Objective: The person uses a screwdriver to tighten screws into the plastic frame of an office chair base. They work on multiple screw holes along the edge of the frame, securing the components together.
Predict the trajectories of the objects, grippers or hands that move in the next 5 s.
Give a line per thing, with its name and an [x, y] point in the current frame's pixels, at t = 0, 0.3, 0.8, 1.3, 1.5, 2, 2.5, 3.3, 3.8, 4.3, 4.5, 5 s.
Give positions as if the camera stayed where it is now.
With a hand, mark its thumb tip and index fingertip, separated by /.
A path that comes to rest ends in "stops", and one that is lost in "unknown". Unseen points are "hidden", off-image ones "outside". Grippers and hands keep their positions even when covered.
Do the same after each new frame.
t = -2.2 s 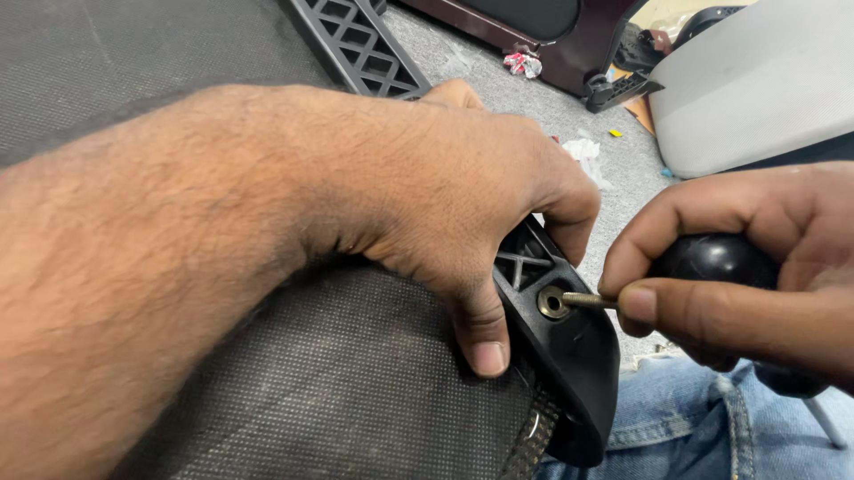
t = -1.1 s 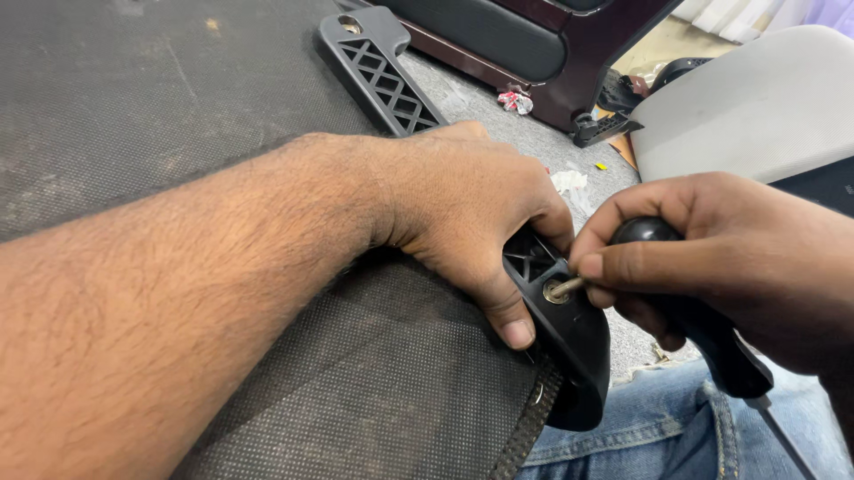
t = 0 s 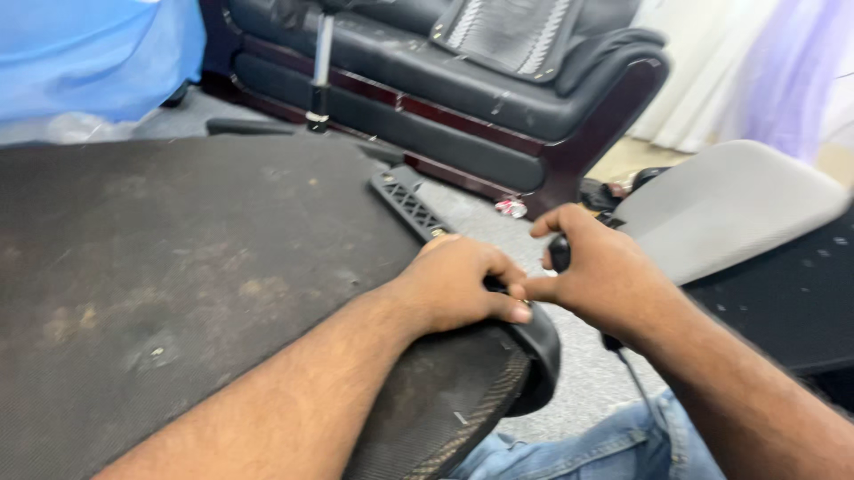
black-handled screwdriver: [598, 320] [588, 253] [584, 208] [569, 188] [564, 183] [546, 190] [552, 183] [545, 192] [527, 173] [529, 182] [522, 183] [532, 183]
brass screw: [524, 301] [517, 304] [504, 310] [491, 315] [491, 315] [491, 315] [485, 313] [491, 313] [488, 304] [483, 311] stops
left hand: [525, 320]/[519, 298] [507, 325]/[498, 302] [495, 320]/[493, 297] [489, 311]/[503, 284] [502, 297]/[507, 279] [501, 285]/[506, 278] [497, 280]/[501, 276] [501, 287]/[502, 276] [500, 283]/[496, 283] [491, 307]/[480, 299] [490, 308]/[483, 304] [486, 297]/[485, 296]
right hand: [521, 283]/[544, 234] [593, 227]/[622, 156] [614, 159]/[655, 90] [592, 136]/[638, 65] [585, 134]/[628, 68] [561, 137]/[599, 65] [568, 127]/[607, 58] [542, 143]/[583, 67] [521, 200]/[521, 173] [497, 246]/[495, 249] [489, 254]/[499, 258] [501, 259]/[491, 248]

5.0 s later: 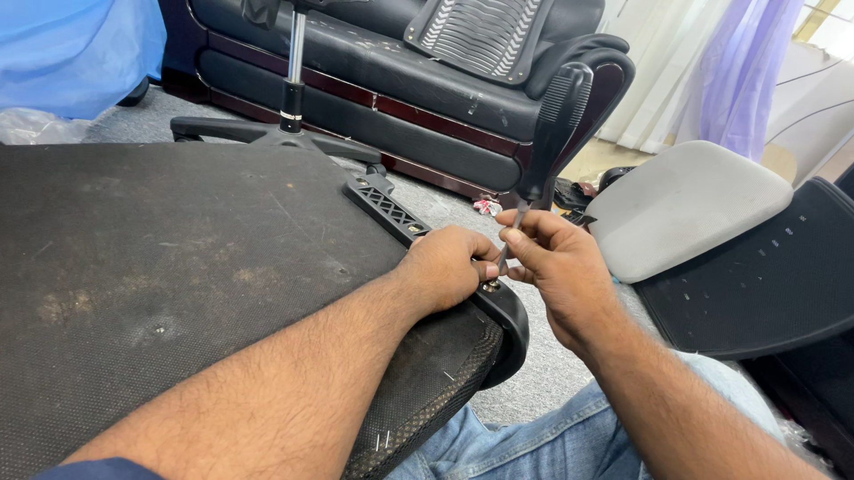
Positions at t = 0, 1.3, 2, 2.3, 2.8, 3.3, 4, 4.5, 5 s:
black-handled screwdriver: [540, 163] [544, 162] [558, 165] [532, 157] [539, 159] [551, 161] stops
left hand: [496, 271]/[495, 271] [512, 282]/[490, 278] [501, 274]/[491, 277] [507, 278]/[491, 277] [508, 277]/[492, 269] [506, 267]/[493, 274] [507, 269]/[499, 261] [510, 269]/[497, 269] [497, 261]/[497, 259]

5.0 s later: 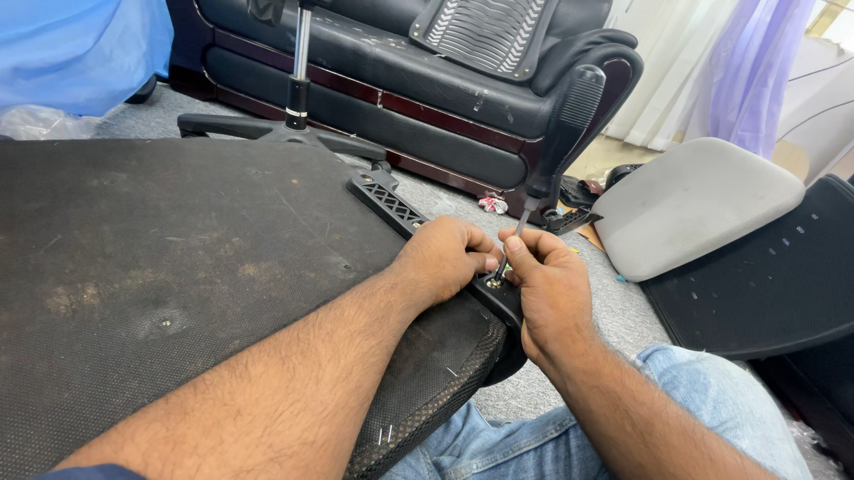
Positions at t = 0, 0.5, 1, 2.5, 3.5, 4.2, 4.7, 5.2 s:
left hand: [496, 263]/[496, 261] [510, 277]/[501, 272] [516, 280]/[489, 282] [513, 270]/[494, 273] [511, 277]/[491, 275] [510, 279]/[491, 277] [512, 283]/[486, 282] [512, 285]/[487, 285]

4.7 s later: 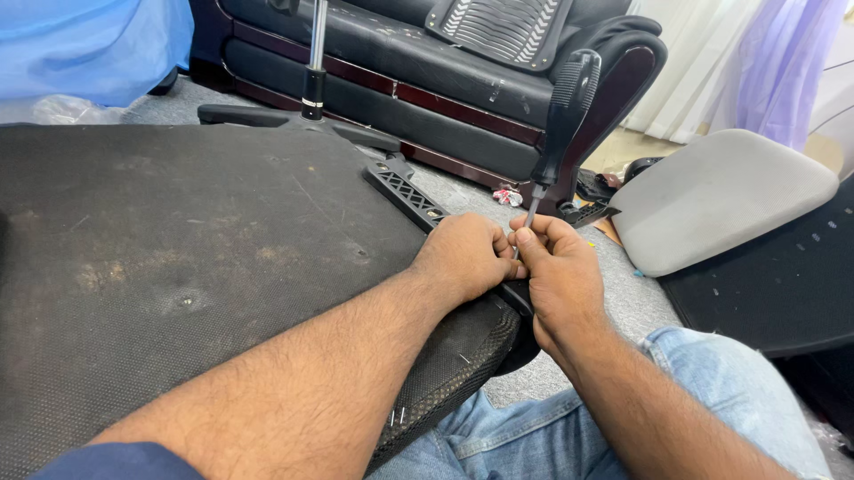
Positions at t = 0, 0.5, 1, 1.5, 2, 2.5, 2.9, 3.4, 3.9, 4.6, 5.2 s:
black-handled screwdriver: [554, 149] [555, 150] [565, 158] [572, 158] [556, 153] [561, 154] [555, 155] [559, 155] [555, 154] [560, 155] [550, 154]

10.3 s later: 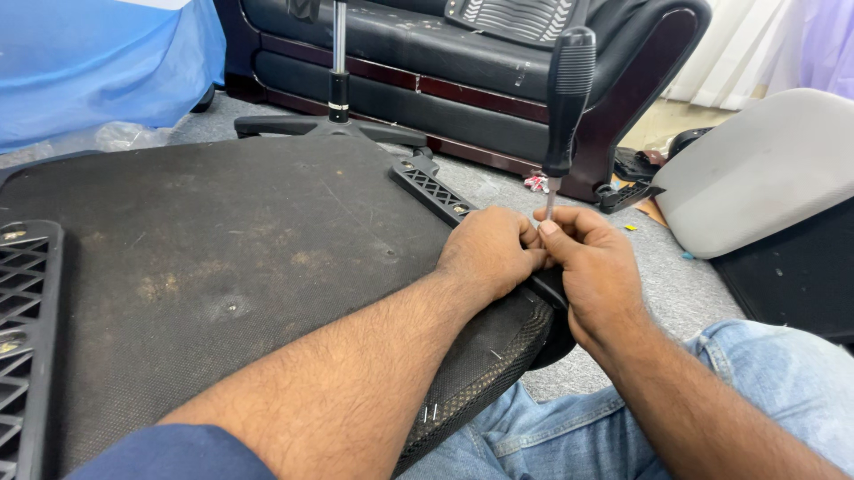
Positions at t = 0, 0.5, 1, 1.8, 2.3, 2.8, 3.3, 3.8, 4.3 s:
black-handled screwdriver: [562, 136] [572, 138] [582, 141] [584, 140] [591, 144] [595, 142] [589, 142] stops
right hand: [544, 226]/[536, 217] [546, 223]/[540, 218] [546, 222]/[543, 215] [546, 226]/[544, 220] [541, 226]/[550, 225] [553, 223]/[541, 214] [550, 224]/[548, 218] [541, 224]/[552, 225] [548, 225]/[542, 215]

